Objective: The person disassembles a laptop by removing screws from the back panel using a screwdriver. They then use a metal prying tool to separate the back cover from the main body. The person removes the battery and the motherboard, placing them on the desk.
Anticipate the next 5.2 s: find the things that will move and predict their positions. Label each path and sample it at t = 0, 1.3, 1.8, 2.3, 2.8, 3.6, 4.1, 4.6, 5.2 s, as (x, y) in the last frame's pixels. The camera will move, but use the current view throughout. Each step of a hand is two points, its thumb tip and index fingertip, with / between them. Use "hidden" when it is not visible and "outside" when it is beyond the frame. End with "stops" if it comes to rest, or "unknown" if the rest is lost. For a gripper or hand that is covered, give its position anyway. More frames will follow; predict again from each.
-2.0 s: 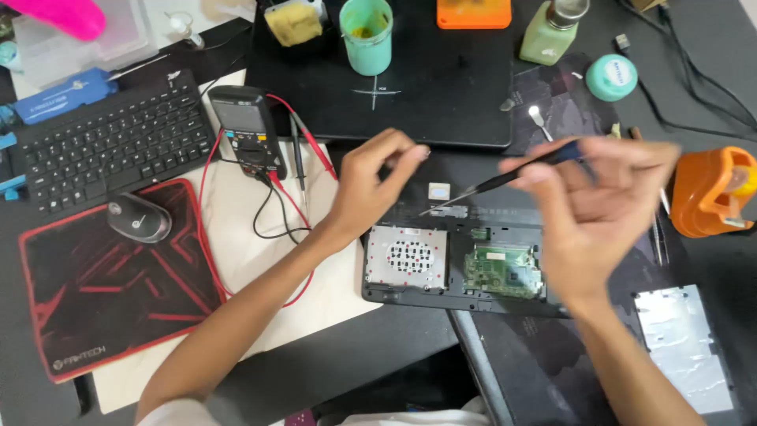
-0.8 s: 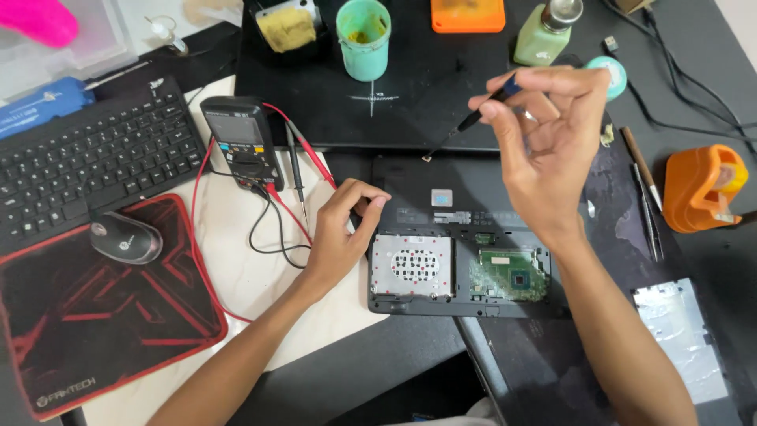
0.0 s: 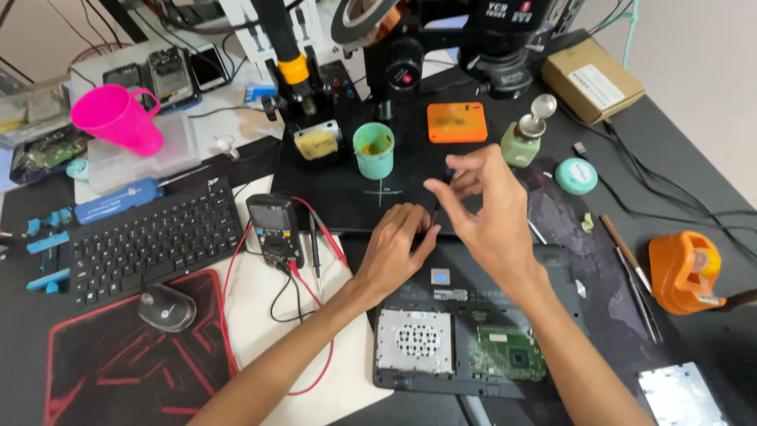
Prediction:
right hand: (430, 185)/(454, 163) (451, 199)/(469, 182) (459, 188)/(468, 174) (448, 197)/(467, 178) (461, 190)/(471, 174) (453, 196)/(470, 173) (454, 198)/(473, 175) (462, 191)/(473, 171) (461, 193)/(475, 173)

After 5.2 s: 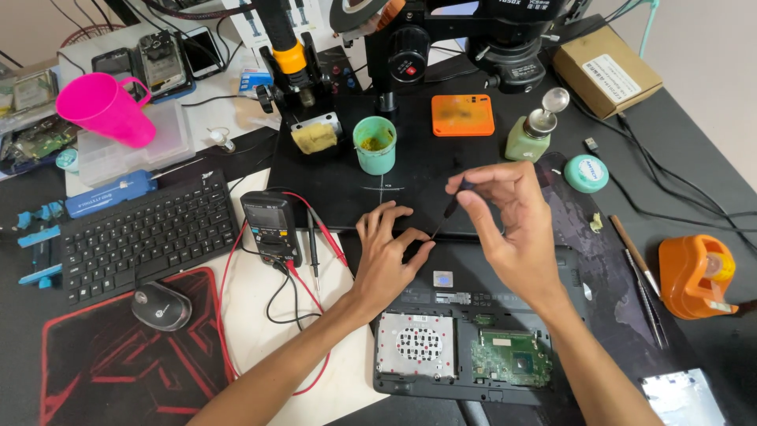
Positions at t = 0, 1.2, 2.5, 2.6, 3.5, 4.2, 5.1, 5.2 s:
black and blue screwdriver: (450, 209) (449, 214) (460, 203) (466, 200) (499, 177) (477, 195) (643, 209) (613, 196)
left hand: (429, 247)/(423, 240) (429, 246)/(422, 240) (432, 245)/(425, 228) (430, 242)/(424, 228) (388, 201)/(381, 199) (424, 229)/(416, 210) (475, 294)/(475, 259) (479, 300)/(480, 268)
right hand: (462, 200)/(476, 179) (457, 203)/(480, 180) (471, 194)/(488, 167) (483, 186)/(506, 161) (537, 157)/(576, 140) (464, 192)/(490, 165) (607, 227)/(613, 223) (604, 225)/(613, 217)

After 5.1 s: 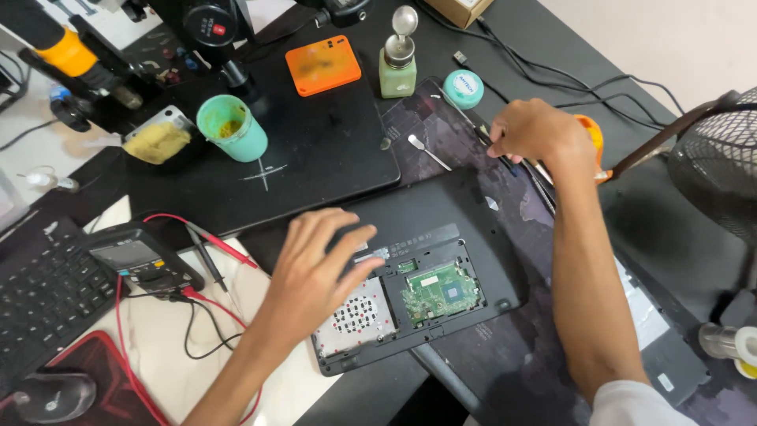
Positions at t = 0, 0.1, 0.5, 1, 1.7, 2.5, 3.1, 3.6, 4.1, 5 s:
black and red laptop: (405, 266) (405, 266) (405, 266) (405, 266) (405, 266) (405, 266) (418, 271) (420, 275) (430, 273) (381, 341)
black and blue screwdriver: (487, 142) (469, 133) stops
metal prying tool: (429, 153) (429, 153) (429, 153) (425, 160) (410, 176) (384, 202) (410, 219) (428, 226) (436, 240) (452, 312)
left hand: (380, 267)/(368, 233) (386, 272)/(376, 240) (408, 309)/(402, 261) (409, 309)/(402, 268) (403, 299)/(400, 270) (429, 371)/(452, 385) (418, 336)/(446, 338) (403, 337)/(426, 349) (416, 328)/(410, 322) (321, 378)/(320, 343)
right hand: (496, 153)/(502, 147) (495, 151)/(501, 140) (447, 164)/(445, 144) (446, 170)/(448, 140) (463, 112)/(471, 105) (402, 214)/(406, 191) (409, 224)/(416, 194) (420, 220)/(419, 194) (427, 224)/(422, 201) (421, 269)/(410, 241)

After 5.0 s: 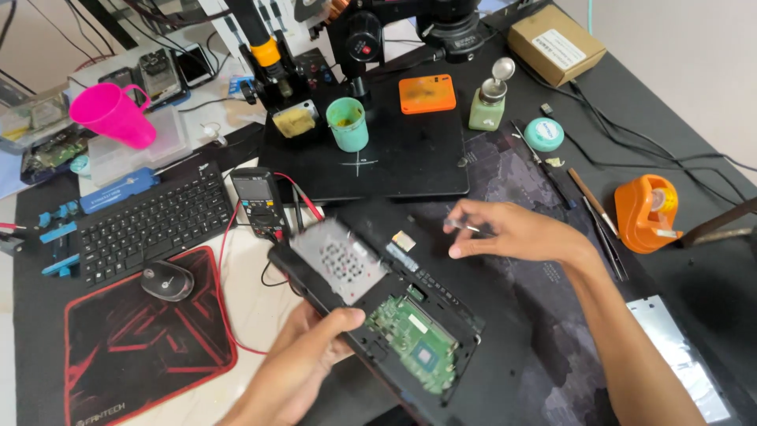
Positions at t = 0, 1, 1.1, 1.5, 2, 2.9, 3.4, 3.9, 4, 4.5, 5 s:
black and red laptop: (408, 310) (429, 180) (415, 176) (398, 160) (391, 147) (382, 141) (391, 141) (372, 143) (355, 152) (359, 174) (367, 181)
metal prying tool: (468, 227) (614, 152) (590, 155) (545, 167) (637, 91) (629, 156) (645, 125) (634, 111) (605, 119) (345, 62) (266, 79)
left hand: (354, 315)/(358, 296) (428, 169)/(451, 133) (419, 178)/(448, 145) (417, 182)/(439, 147) (461, 192)/(452, 154) (444, 183)/(458, 157) (436, 176)/(455, 153) (427, 173)/(440, 143) (427, 175)/(435, 143) (430, 199)/(431, 175) (436, 202)/(446, 181)
right hand: (456, 256)/(453, 235) (618, 148)/(594, 170) (589, 157)/(568, 173) (545, 197)/(540, 197) (574, 134)/(589, 127) (531, 159)/(547, 151) (599, 121)/(610, 115) (609, 117)/(641, 99) (601, 127)/(617, 122) (313, 119)/(309, 101) (260, 139)/(252, 129)

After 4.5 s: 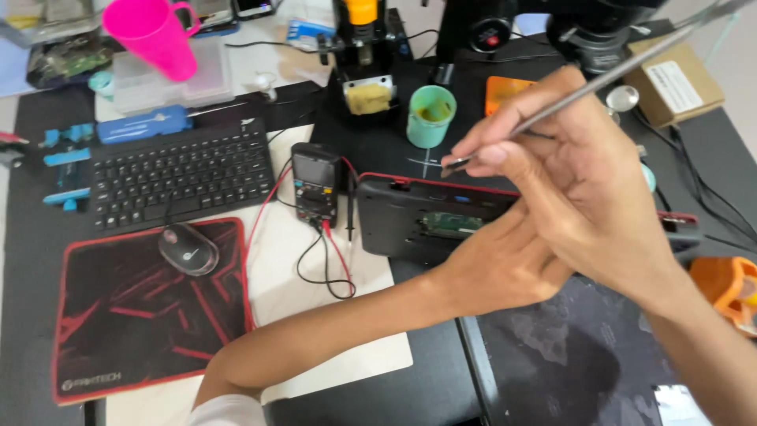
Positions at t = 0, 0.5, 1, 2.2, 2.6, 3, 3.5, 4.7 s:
black and red laptop: (515, 225) (517, 229) (526, 232) (537, 218) (546, 223) (598, 208) (628, 215) (558, 179)
metal prying tool: (585, 90) (445, 77) (429, 67) (713, 280) (677, 269) (739, 271) outside outside
left hand: (553, 255)/(567, 229) (554, 258)/(576, 237) (571, 262)/(595, 242) (605, 212)/(631, 194) (608, 225)/(639, 196) (603, 162)/(613, 124) (564, 116)/(555, 78) (519, 92)/(509, 65)
right hand: (492, 148)/(500, 125) (403, 150)/(401, 136) (401, 142)/(401, 130) (663, 274)/(669, 270) (660, 275)/(634, 277) outside/(707, 317) outside outside

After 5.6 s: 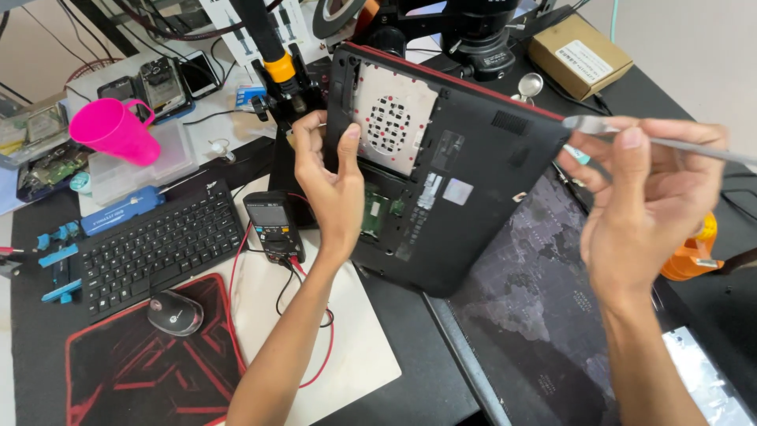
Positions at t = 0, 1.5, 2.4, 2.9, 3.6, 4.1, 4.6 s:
black and red laptop: (432, 178) (484, 197) (473, 189) (476, 181) (473, 182) (467, 168) (466, 170)
metal prying tool: (668, 143) (739, 182) (710, 211) (701, 231) (701, 242) (678, 259) (633, 270)
left hand: (353, 125)/(338, 119) (540, 154)/(509, 115) (601, 170)/(649, 136) (630, 161)/(665, 120) (638, 166)/(673, 114) (632, 146)/(672, 105) (606, 151)/(644, 110)
right hand: (629, 136)/(646, 135) (700, 179)/(719, 181) (672, 201)/(683, 203) (633, 223)/(648, 220) (625, 230)/(642, 230) (587, 251)/(601, 249) (568, 265)/(579, 261)

